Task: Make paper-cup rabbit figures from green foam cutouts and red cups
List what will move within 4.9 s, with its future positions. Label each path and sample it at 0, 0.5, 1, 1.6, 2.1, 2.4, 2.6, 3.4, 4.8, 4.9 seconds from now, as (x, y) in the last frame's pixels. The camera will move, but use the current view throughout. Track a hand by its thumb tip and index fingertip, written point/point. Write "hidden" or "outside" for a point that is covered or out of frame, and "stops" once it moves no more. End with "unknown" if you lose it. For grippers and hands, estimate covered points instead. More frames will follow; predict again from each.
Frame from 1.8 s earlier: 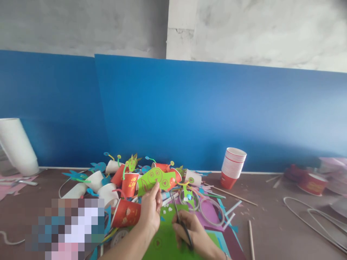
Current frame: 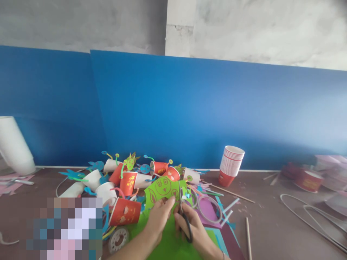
green foam piece with rabbit drawing: (163, 189) (163, 190) (164, 191) (164, 190) (163, 189) (162, 188) (161, 189) (161, 188) (165, 183) (166, 183)
right hand: (173, 214)/(176, 219) (174, 213)/(177, 218) (174, 212)/(177, 218) (175, 211)/(178, 218) (175, 211)/(178, 218) (174, 211)/(178, 218) (171, 214)/(175, 218) (172, 214)/(177, 220) (175, 210)/(179, 200) (175, 210)/(178, 201)

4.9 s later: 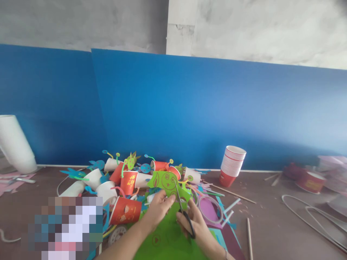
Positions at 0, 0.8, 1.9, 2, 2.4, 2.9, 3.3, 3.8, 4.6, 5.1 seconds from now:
black-handled scissors: (182, 211) (182, 211) (182, 211) (182, 211) (182, 212) (182, 211) (182, 211) (182, 211) (191, 206) (196, 199)
green foam piece with rabbit drawing: (166, 183) (168, 180) (173, 180) (174, 180) (177, 181) (178, 182) (179, 183) (179, 185) (167, 196) (179, 233)
left hand: (177, 194)/(174, 200) (176, 193)/(174, 202) (176, 193)/(177, 195) (176, 194)/(178, 194) (178, 196)/(177, 201) (177, 195)/(176, 201) (178, 198)/(174, 206) (177, 198)/(172, 205) (173, 197)/(172, 201) (177, 205)/(176, 195)
right hand: (175, 210)/(179, 201) (173, 213)/(175, 200) (175, 212)/(177, 198) (174, 212)/(178, 199) (174, 213)/(179, 199) (174, 213)/(178, 200) (173, 215)/(177, 201) (173, 216)/(174, 203) (182, 204)/(184, 192) (186, 200)/(189, 193)

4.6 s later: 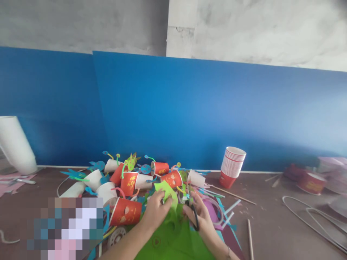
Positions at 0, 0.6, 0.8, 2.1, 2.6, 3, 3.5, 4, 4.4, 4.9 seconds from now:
black-handled scissors: (191, 207) (196, 200) (197, 202) (182, 214) stops
green foam piece with rabbit drawing: (168, 196) (180, 234) (180, 234) hidden hidden hidden hidden hidden hidden hidden
small green foam scrap: (184, 196) (180, 198) (180, 201) (175, 197) (176, 198) stops
left hand: (173, 198)/(172, 202) (177, 206)/(176, 196) (185, 208)/(179, 213) (177, 199)/(176, 203) (177, 199)/(177, 202) (176, 198)/(175, 202) (176, 199)/(175, 206) (176, 198)/(176, 203) (174, 197)/(172, 205) (174, 199)/(171, 206)
right hand: (182, 205)/(184, 193) (186, 201)/(189, 194) (186, 201)/(188, 194) (174, 216)/(174, 218) (174, 214)/(177, 220) stops

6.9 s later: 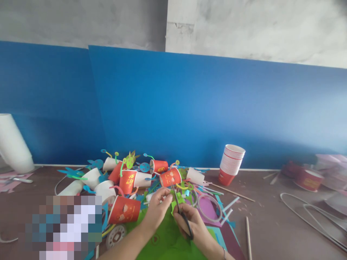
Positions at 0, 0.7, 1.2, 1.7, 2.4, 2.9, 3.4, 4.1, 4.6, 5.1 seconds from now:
black-handled scissors: (181, 212) (181, 212) (180, 212) (180, 212) (181, 211) (181, 212) (181, 211) (180, 212) (180, 212) (188, 203)
small green foam scrap: (175, 201) (175, 202) (175, 203) (175, 204) (175, 204) (175, 205) (176, 204) (176, 206) (177, 207) (178, 210)
right hand: (170, 213)/(175, 217) (172, 213)/(175, 217) (171, 213)/(174, 216) (171, 212)/(175, 217) (171, 212)/(173, 213) (171, 213)/(173, 209) (171, 212)/(173, 209) (171, 215)/(173, 200) (171, 214)/(173, 201) (180, 201)/(181, 200)

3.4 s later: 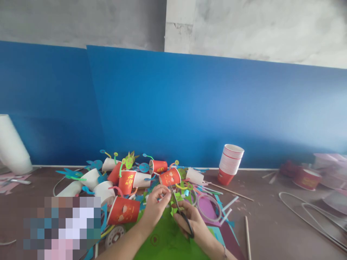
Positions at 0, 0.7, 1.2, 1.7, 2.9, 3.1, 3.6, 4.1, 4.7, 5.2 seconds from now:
black-handled scissors: (180, 211) (180, 212) (179, 212) (188, 203) (189, 212) (175, 231) (181, 210) (184, 208) (186, 205) (187, 205)
green foam piece with rabbit drawing: hidden hidden hidden hidden (160, 180) (157, 176) (170, 185) (172, 187) stops
left hand: (169, 193)/(169, 200) (169, 192)/(168, 200) (169, 193)/(168, 201) (168, 193)/(167, 202) (159, 185)/(157, 187) (156, 182)/(154, 184) (167, 191)/(167, 194) (174, 197)/(172, 193) (177, 198)/(175, 193) (179, 200)/(177, 196)
right hand: (171, 212)/(172, 209) (171, 215)/(172, 200) (170, 214)/(172, 201) (180, 201)/(180, 200) (178, 214)/(180, 206) (167, 232)/(167, 227) (172, 210)/(173, 210) (177, 205)/(175, 208) (180, 204)/(179, 209) (180, 203)/(179, 208)

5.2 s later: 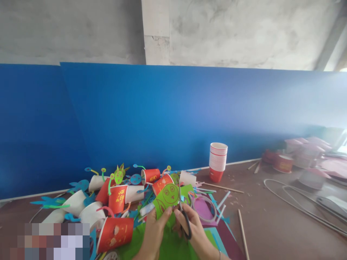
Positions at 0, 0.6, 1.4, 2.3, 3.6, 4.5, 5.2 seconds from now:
green foam piece with rabbit drawing: (168, 196) (166, 196) (167, 196) (165, 196) (162, 199) stops
left hand: (173, 207)/(172, 203) (167, 204)/(167, 206) (167, 204)/(167, 204) (166, 203)/(162, 213) (168, 204)/(167, 201) (169, 205)/(167, 202) (167, 202)/(168, 214)
right hand: (174, 210)/(175, 215) (173, 211)/(175, 218) (174, 211)/(174, 217) (173, 211)/(172, 219) (172, 213)/(173, 211) (174, 213)/(174, 204) (171, 215)/(174, 204)

